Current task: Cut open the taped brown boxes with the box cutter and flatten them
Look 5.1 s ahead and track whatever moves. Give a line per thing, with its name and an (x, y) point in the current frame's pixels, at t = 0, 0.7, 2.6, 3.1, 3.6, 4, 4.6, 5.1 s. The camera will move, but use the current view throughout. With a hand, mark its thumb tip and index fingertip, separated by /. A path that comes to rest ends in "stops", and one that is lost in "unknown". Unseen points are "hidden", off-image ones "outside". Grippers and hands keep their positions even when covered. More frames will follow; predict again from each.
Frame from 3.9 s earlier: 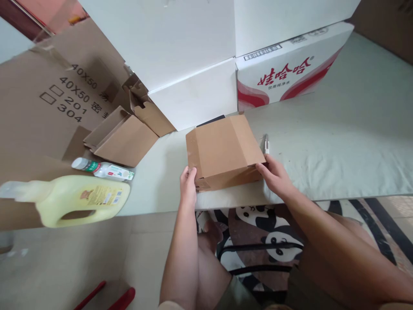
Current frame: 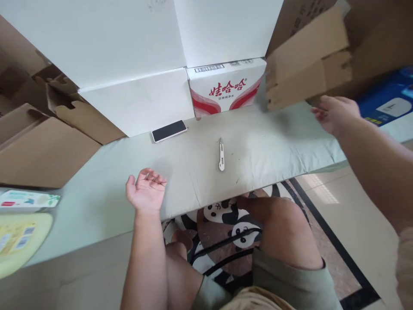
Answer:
flattened brown cardboard box: (308, 62) hidden (266, 77) stops
white box cutter: (221, 155) (203, 164) (192, 207) (224, 177) (228, 165) (229, 163) (235, 161) (235, 160)
taped brown cardboard box: (44, 150) (44, 150) (164, 177) (183, 173) (198, 188) (197, 183) (196, 175) (196, 175)
left hand: (131, 173)/(148, 173) (67, 219)/(88, 213) (111, 183)/(117, 172) (110, 186)/(118, 176) (139, 186)/(158, 180) (144, 189)/(155, 173) (128, 188)/(146, 172) (131, 188)/(147, 172)
right hand: (316, 104)/(324, 107) (207, 166)/(206, 160) (192, 196)/(179, 184) (215, 174)/(214, 182) (221, 160)/(212, 160) (223, 157)/(217, 160) (228, 154)/(223, 157) (227, 154)/(224, 158)

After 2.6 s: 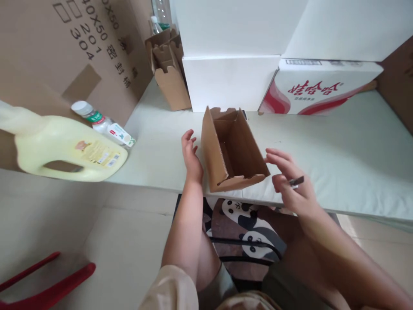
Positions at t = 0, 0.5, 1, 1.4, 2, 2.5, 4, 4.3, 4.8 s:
white box cutter: (294, 183) (330, 168) (334, 158) (331, 157) (337, 157) (340, 156) (325, 164) stops
taped brown cardboard box: (232, 151) (249, 154) (254, 174) (254, 169) (253, 162) (253, 162) (246, 166) stops
left hand: (189, 139)/(192, 132) (188, 141)/(190, 136) (217, 148)/(225, 151) (222, 153)/(224, 144) (205, 148)/(214, 141) (206, 148)/(214, 142) (218, 150)/(223, 147) stops
right hand: (269, 176)/(259, 161) (297, 165)/(292, 172) (307, 154)/(292, 151) (309, 151)/(295, 153) (315, 150)/(302, 153) (317, 150)/(303, 153) (292, 170)/(291, 164) stops

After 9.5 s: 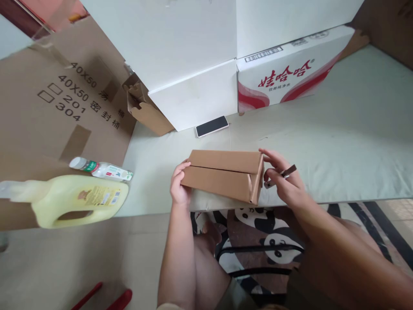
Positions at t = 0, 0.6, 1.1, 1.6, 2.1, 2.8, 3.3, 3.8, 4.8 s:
white box cutter: (284, 174) (271, 173) (269, 172) (268, 179) (275, 179) (251, 189) (289, 157) (310, 167) (269, 198)
taped brown cardboard box: (223, 175) (218, 174) (217, 164) (217, 161) (229, 162) (217, 175) (230, 177) (239, 180) (235, 180)
left hand: (181, 172)/(187, 166) (174, 171)/(178, 165) (173, 171)/(177, 165) (190, 167)/(196, 171) (222, 182)/(222, 176) (199, 176)/(211, 170) (210, 182)/(221, 169) (222, 188)/(231, 174) (225, 188)/(232, 174)
right hand: (268, 169)/(260, 154) (257, 168)/(250, 158) (258, 168)/(245, 160) (257, 176)/(247, 156) (259, 176)/(249, 163) (234, 192)/(220, 191) (284, 155)/(295, 151) (288, 168)/(294, 182) (237, 189)/(233, 179)

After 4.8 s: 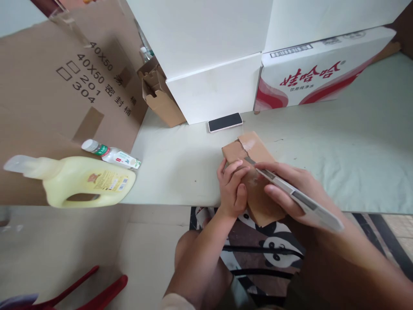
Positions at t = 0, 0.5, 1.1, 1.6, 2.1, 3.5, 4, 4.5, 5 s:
white box cutter: (298, 197) (287, 195) (297, 200) (298, 202) (298, 204) (302, 205) stops
right hand: (261, 185)/(256, 175) (261, 182)/(263, 179) (265, 184)/(272, 184) (267, 185)/(272, 184) (267, 186)/(272, 184) (272, 187)/(275, 188) stops

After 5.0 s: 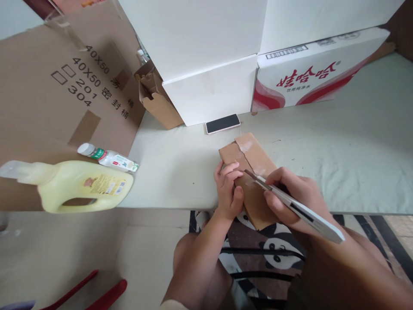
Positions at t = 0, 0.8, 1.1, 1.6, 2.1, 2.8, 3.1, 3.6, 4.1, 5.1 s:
white box cutter: (299, 209) (299, 210) (300, 211) (299, 211) (298, 214) (316, 218) (330, 226) (314, 230) (296, 211) (396, 297)
right hand: (267, 190)/(272, 190) (268, 191)/(271, 190) (268, 190)/(270, 191) (267, 190)/(271, 191) (267, 192)/(269, 192) (278, 198)/(284, 204) (290, 201)/(295, 211) (282, 201)/(286, 210) (275, 192)/(276, 198) (323, 238)/(335, 263)

